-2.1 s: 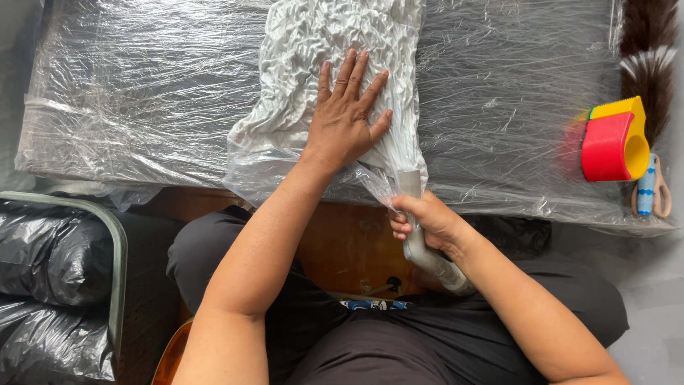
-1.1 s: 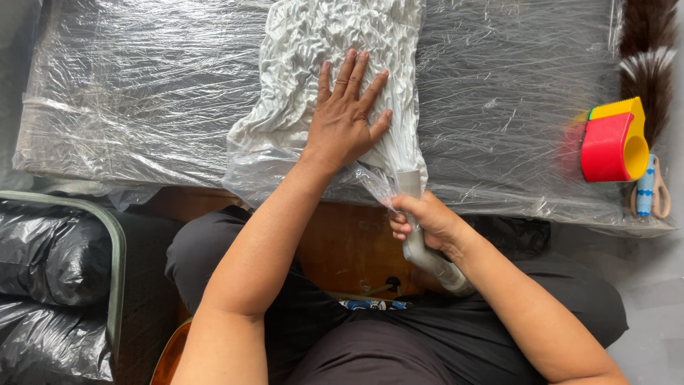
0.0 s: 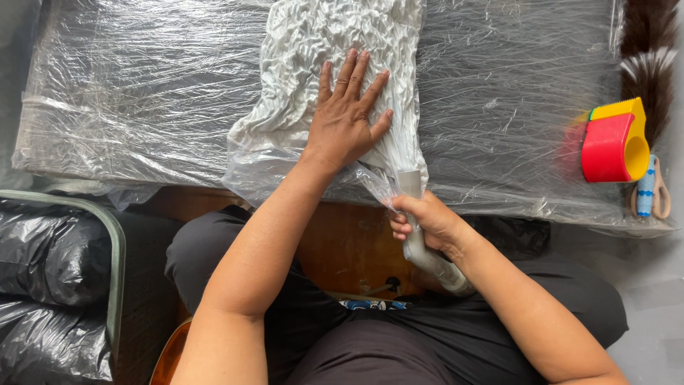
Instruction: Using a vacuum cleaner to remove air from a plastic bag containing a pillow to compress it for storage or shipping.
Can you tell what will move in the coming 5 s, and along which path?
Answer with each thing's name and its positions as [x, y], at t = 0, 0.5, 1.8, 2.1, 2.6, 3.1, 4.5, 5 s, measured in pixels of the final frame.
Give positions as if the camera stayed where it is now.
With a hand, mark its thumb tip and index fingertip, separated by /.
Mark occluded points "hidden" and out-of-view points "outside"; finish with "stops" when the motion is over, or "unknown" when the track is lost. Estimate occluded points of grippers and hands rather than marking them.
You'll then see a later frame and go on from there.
grey vacuum hose with nozzle: [419, 253] [418, 254] [419, 254] [419, 254] [419, 254] [419, 257] [419, 240] [420, 228]
white pillow in clear plastic bag: [335, 91] [334, 91] [334, 93] [334, 92] [334, 92] [340, 94] [370, 58] [361, 62]
left hand: [390, 111]/[383, 70] [391, 112]/[383, 70] [391, 112]/[383, 71] [391, 112]/[383, 70] [390, 112]/[383, 70] [372, 81]/[341, 27] unknown

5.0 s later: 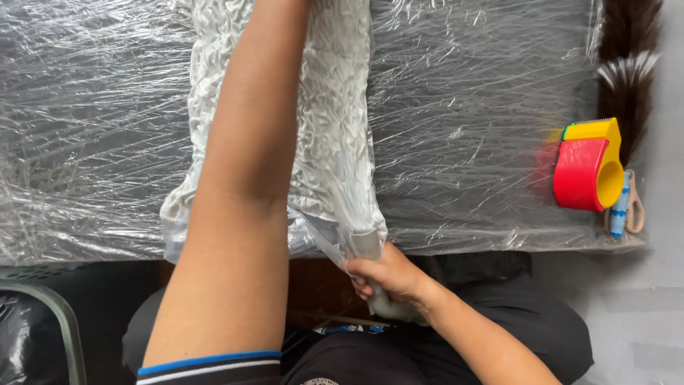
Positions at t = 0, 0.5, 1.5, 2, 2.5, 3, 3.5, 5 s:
grey vacuum hose with nozzle: [382, 306] [383, 308] [395, 323] [393, 319] [393, 309] [395, 313] [395, 323] [358, 255]
white pillow in clear plastic bag: [305, 118] [290, 154] [279, 181] [276, 175] [276, 151] [280, 153] [281, 153] [317, 102]
right hand: [347, 265]/[361, 277] [346, 266]/[358, 275] [356, 273]/[371, 284] [354, 259]/[362, 266] [354, 236]/[360, 240] [352, 236]/[359, 237] [352, 223]/[369, 237] [410, 191]/[418, 197]

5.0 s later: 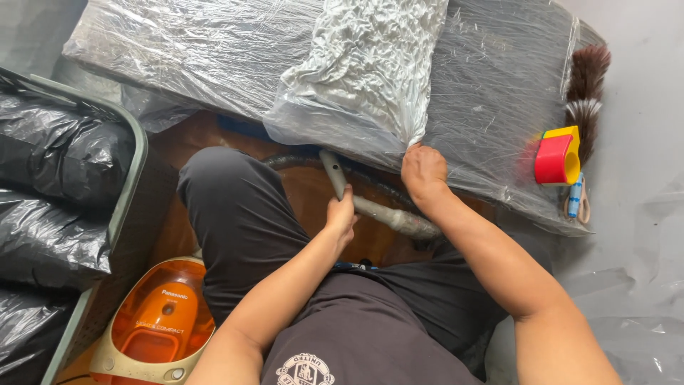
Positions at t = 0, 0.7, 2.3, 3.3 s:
grey vacuum hose with nozzle: [358, 203] [385, 180] [359, 178] [359, 178]
white pillow in clear plastic bag: [369, 62] [366, 56] [343, 92] [351, 60]
left hand: [348, 182]/[341, 195] [370, 165]/[368, 173] [139, 359]/[104, 368] [313, 50]/[281, 79]
right hand: [415, 147]/[418, 157] [412, 141]/[416, 153] [401, 133]/[411, 126] [389, 159]/[391, 160]

